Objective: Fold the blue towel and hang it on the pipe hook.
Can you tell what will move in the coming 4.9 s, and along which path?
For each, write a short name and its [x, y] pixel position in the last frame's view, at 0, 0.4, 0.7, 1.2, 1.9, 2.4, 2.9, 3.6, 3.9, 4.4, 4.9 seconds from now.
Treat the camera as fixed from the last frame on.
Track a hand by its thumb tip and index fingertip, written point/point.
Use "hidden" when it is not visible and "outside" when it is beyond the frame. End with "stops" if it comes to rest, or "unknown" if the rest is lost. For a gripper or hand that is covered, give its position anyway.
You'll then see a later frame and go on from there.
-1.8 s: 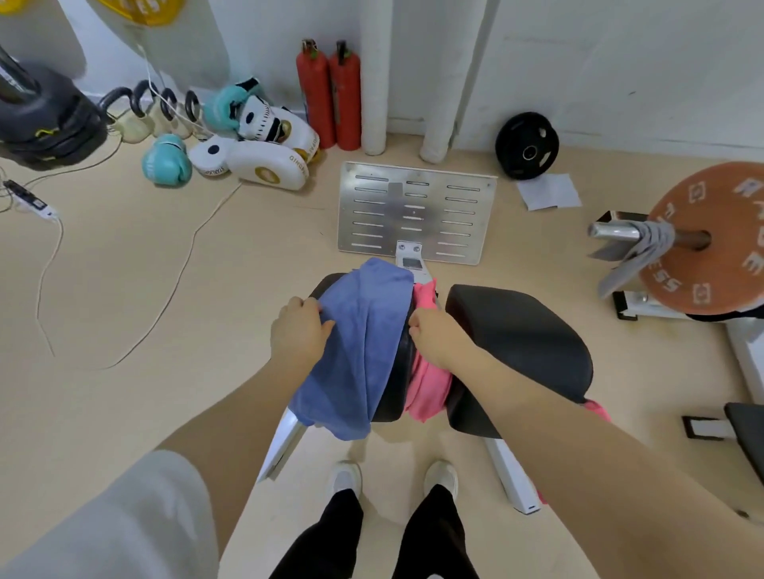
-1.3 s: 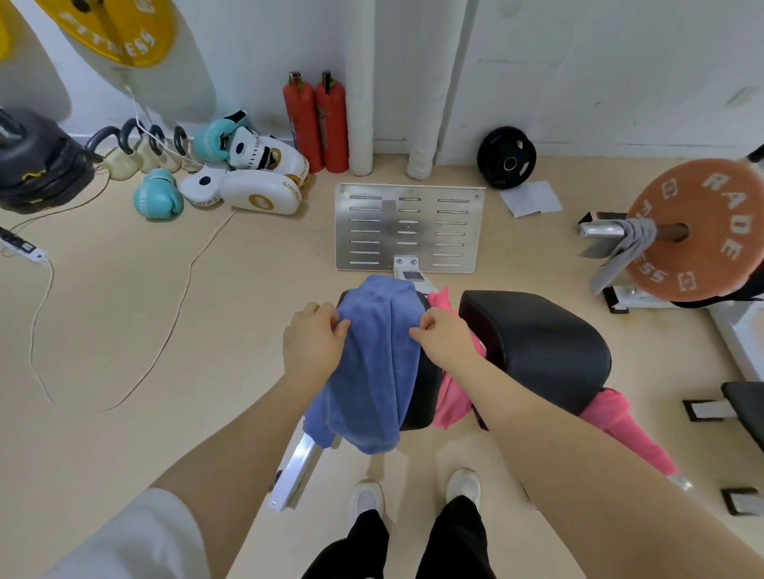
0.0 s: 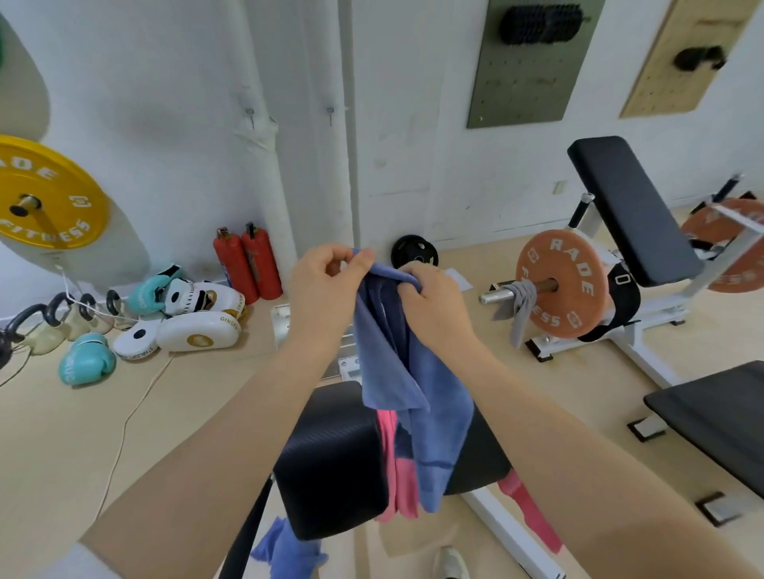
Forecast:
blue towel: [412, 370] [419, 293] [451, 304] [452, 280] [458, 267] [419, 282] [419, 327] [344, 355] [332, 370] [327, 397] [325, 406]
left hand: [368, 247]/[366, 261] [379, 234]/[376, 242] [382, 288]/[396, 289] [400, 255]/[410, 264] [431, 211]/[432, 220] [358, 208]/[362, 219] [360, 290]/[369, 294] [324, 304]/[318, 244] [313, 321]/[319, 286] [310, 303]/[327, 310] [287, 287]/[324, 310]
right hand: [405, 282]/[397, 291] [451, 245]/[435, 246] [456, 243]/[453, 230] [493, 237]/[489, 239] [474, 235]/[464, 226] [422, 267]/[443, 270] [418, 255]/[423, 261] [346, 303]/[307, 277] [331, 321]/[299, 301] [312, 317]/[314, 333] [303, 322]/[314, 323]

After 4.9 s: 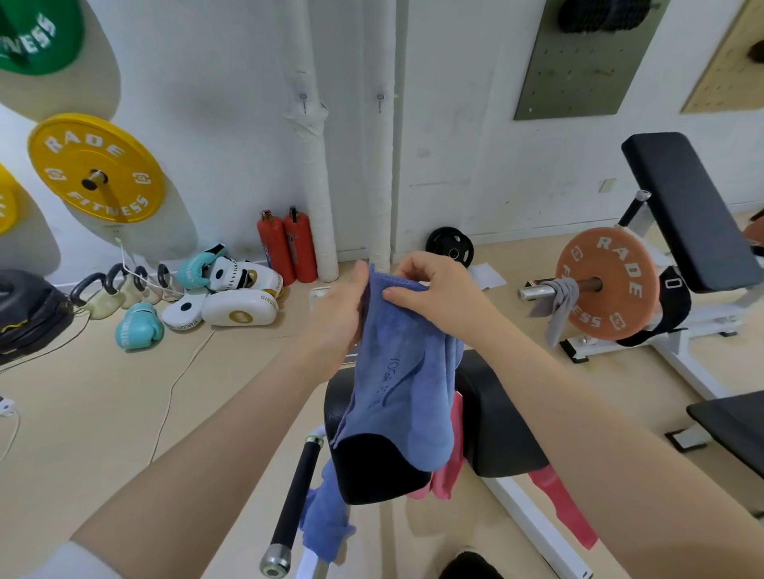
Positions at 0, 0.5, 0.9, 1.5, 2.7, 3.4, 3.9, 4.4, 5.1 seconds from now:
blue towel: [403, 370] [393, 367] [413, 365] [404, 297] [374, 368] [394, 372] [398, 374] [393, 383] [384, 391]
left hand: [374, 257]/[403, 282] [356, 249]/[367, 268] [331, 231]/[344, 239] [336, 226]/[351, 229] [410, 387]/[391, 390] [408, 398]/[398, 399] [417, 409]/[407, 415] [370, 450]/[378, 429] [326, 446]/[323, 444]
right hand: [385, 290]/[398, 292] [391, 296]/[401, 314] [434, 351]/[441, 358] [475, 256]/[467, 265] [423, 396]/[435, 407] [481, 369]/[479, 356] [479, 376]/[478, 371] [494, 387]/[489, 383] [428, 444]/[413, 414]

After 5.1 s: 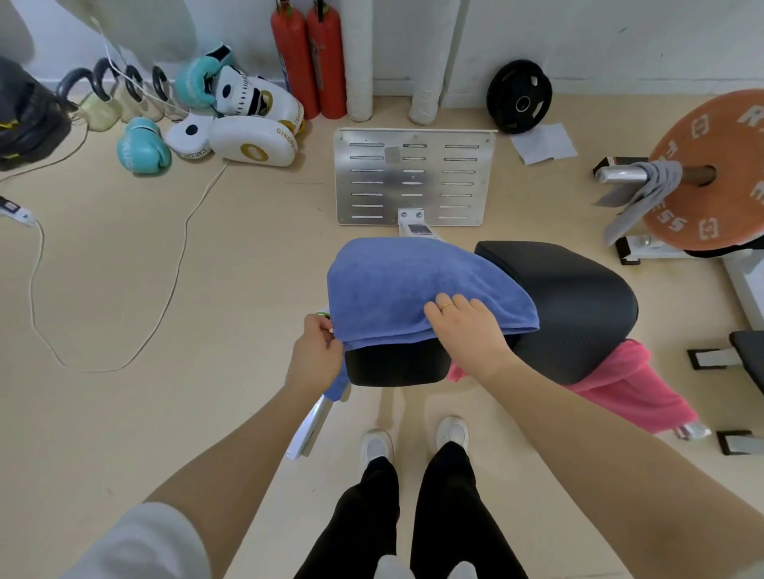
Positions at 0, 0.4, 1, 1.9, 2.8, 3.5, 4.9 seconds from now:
blue towel: [412, 286] [416, 294] [418, 290] [520, 186] [538, 188] [549, 150] [544, 212]
left hand: [336, 337]/[333, 334] [350, 325]/[347, 336] [347, 305]/[348, 300] [414, 165]/[449, 151] [546, 134]/[548, 73] [550, 103]/[550, 98] [562, 130]/[544, 118]
right hand: [454, 354]/[442, 319] [485, 374]/[461, 346] [518, 322]/[517, 305] [645, 143]/[599, 152] [518, 122]/[529, 140] [608, 126]/[612, 128] [654, 147]/[671, 102]

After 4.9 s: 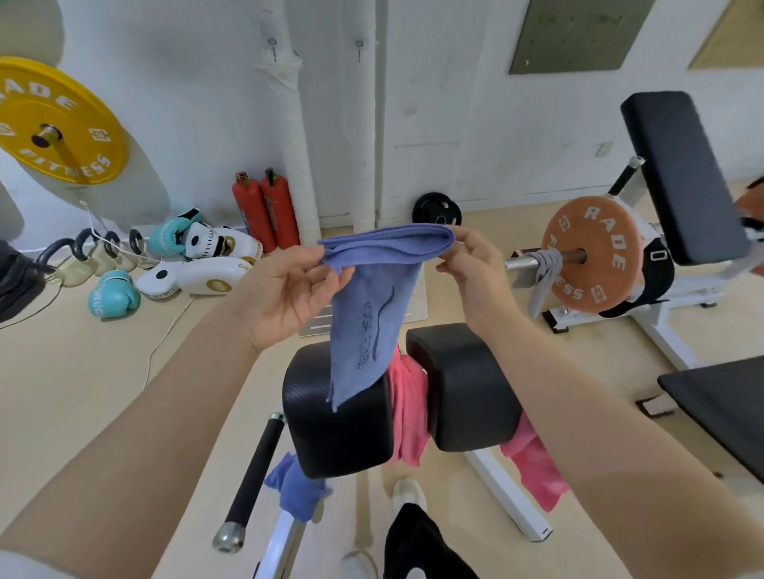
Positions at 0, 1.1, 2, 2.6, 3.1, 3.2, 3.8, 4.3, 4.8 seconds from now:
blue towel: [372, 298] [345, 390] [336, 394] [337, 392] [340, 383] [336, 378] [338, 394] [339, 397] [347, 402]
left hand: [337, 262]/[348, 254] [308, 333]/[316, 345] [295, 340]/[312, 341] [300, 336]/[313, 341] [295, 334]/[302, 337] [287, 326]/[295, 327] [294, 371]/[294, 380] [301, 401]/[300, 415] [322, 441]/[324, 452]
right hand: [437, 255]/[433, 234] [338, 333]/[329, 319] [301, 344]/[303, 333] [301, 339]/[313, 336] [348, 337]/[361, 339] [337, 320]/[353, 321] [365, 365]/[368, 361] [375, 386]/[379, 387] [380, 423]/[395, 415]

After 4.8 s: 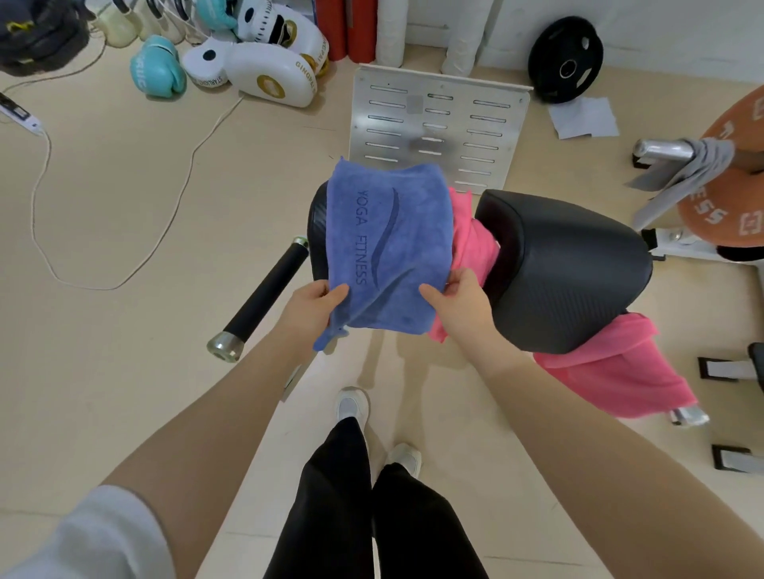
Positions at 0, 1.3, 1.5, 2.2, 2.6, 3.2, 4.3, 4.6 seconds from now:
blue towel: [388, 248] [390, 247] [391, 248] [392, 266] [389, 270] [401, 276] [403, 254] [398, 226]
left hand: [347, 284]/[346, 297] [340, 290]/[333, 293] [335, 292]/[336, 297] [359, 312]/[364, 309] [345, 315]/[328, 310] [367, 326]/[365, 337] [334, 223]/[368, 300] [369, 220]/[368, 210]
right hand: [422, 285]/[442, 283] [415, 291]/[445, 241] [423, 315]/[431, 306] [419, 348]/[416, 318] [413, 370]/[427, 327] [475, 346]/[466, 349] [463, 265]/[458, 266] [444, 181]/[442, 178]

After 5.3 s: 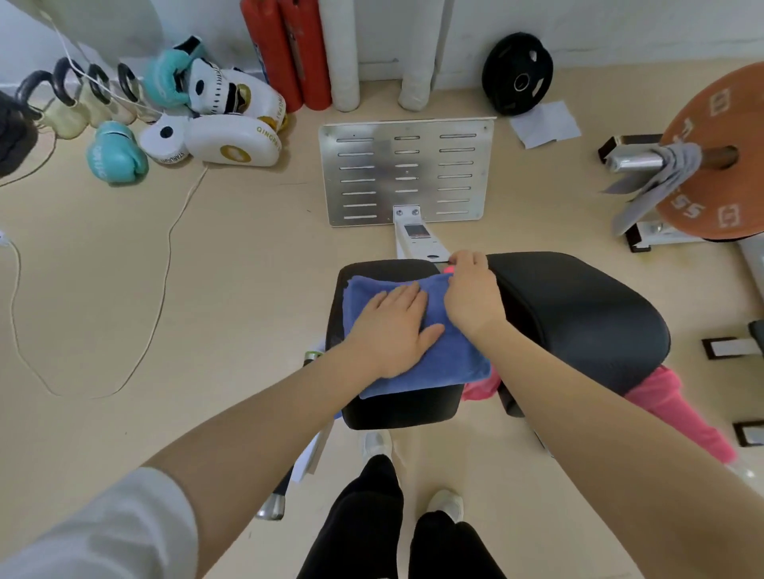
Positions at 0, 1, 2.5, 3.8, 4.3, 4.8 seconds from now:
blue towel: [412, 337] [415, 340] outside outside outside outside
left hand: [436, 319]/[424, 292] [397, 391]/[344, 322] outside outside outside outside
right hand: [457, 278]/[451, 261] [444, 377]/[449, 349] outside outside outside outside

